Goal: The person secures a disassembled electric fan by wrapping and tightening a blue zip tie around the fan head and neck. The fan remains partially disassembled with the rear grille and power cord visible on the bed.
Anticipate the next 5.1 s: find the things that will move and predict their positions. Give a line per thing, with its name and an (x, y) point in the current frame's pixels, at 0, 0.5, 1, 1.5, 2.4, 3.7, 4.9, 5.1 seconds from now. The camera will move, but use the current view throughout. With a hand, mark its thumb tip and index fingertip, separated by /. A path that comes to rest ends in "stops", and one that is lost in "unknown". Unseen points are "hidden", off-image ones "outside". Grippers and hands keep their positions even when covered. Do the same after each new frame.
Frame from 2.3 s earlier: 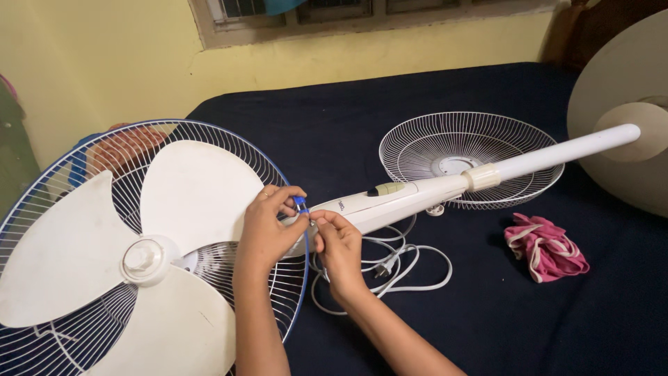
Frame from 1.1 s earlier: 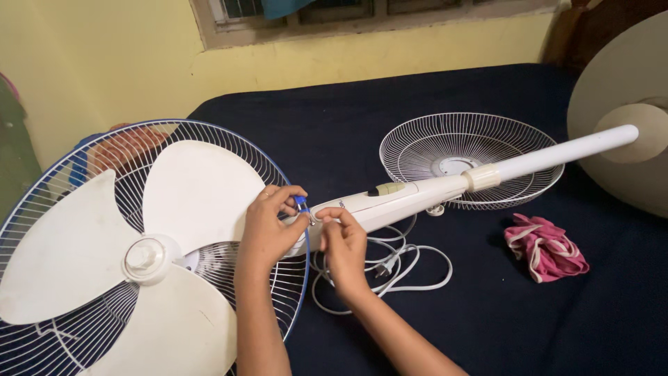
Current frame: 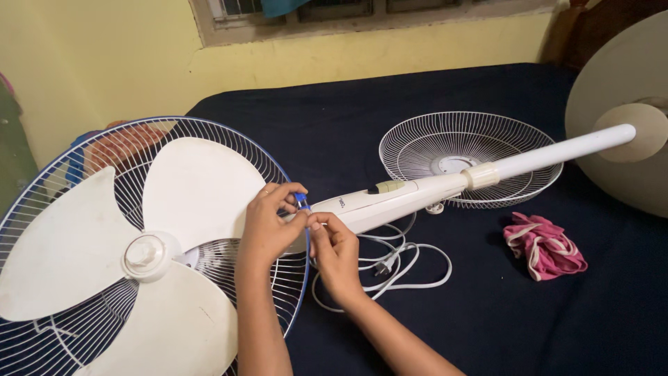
right hand: (314, 225)/(305, 224) (314, 217)/(312, 211) (313, 219)/(312, 215) (313, 219)/(310, 216) (314, 214)/(314, 213) (316, 214)/(316, 208) (322, 209)/(322, 190) (313, 220)/(320, 223)

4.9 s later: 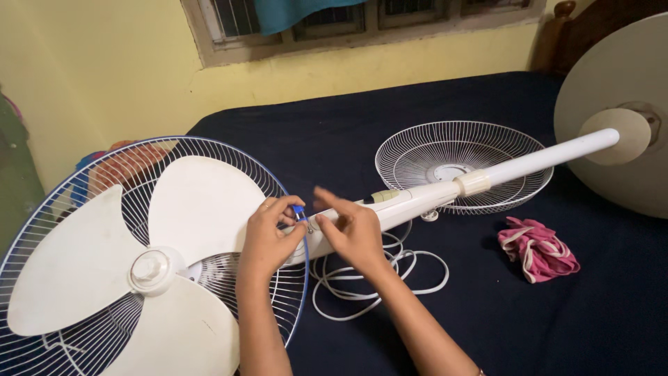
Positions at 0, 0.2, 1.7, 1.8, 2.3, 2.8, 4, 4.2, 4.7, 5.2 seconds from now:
blue plastic tie band: (300, 214) (300, 214) (306, 221) (307, 219) (304, 226) (303, 224) (303, 223) (304, 224) (306, 226) (307, 230)
left hand: (304, 226)/(304, 205) (304, 225)/(304, 205) (309, 229)/(307, 207) (309, 229)/(307, 208) (307, 234)/(305, 212) (307, 234)/(305, 213) (307, 234)/(304, 212) (308, 233)/(306, 213) (310, 237)/(307, 216) (314, 245)/(306, 212)
right hand: (320, 219)/(319, 201) (311, 230)/(319, 232) (324, 219)/(319, 233) (326, 218)/(321, 233) (320, 230)/(316, 239) (325, 232)/(317, 239) (319, 240)/(315, 246) stops

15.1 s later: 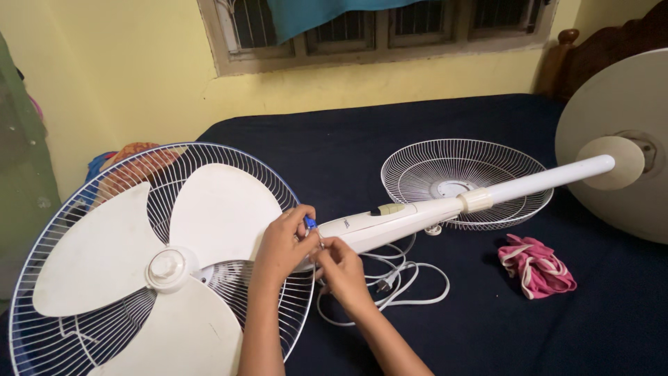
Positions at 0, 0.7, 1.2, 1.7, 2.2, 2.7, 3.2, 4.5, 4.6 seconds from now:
right hand: (317, 251)/(314, 246) (303, 284)/(311, 299) (294, 333)/(302, 346) (307, 319)/(312, 339) (329, 249)/(327, 251) (330, 244)/(324, 251) (328, 242)/(321, 249) (338, 241)/(327, 246) (332, 242)/(325, 246)

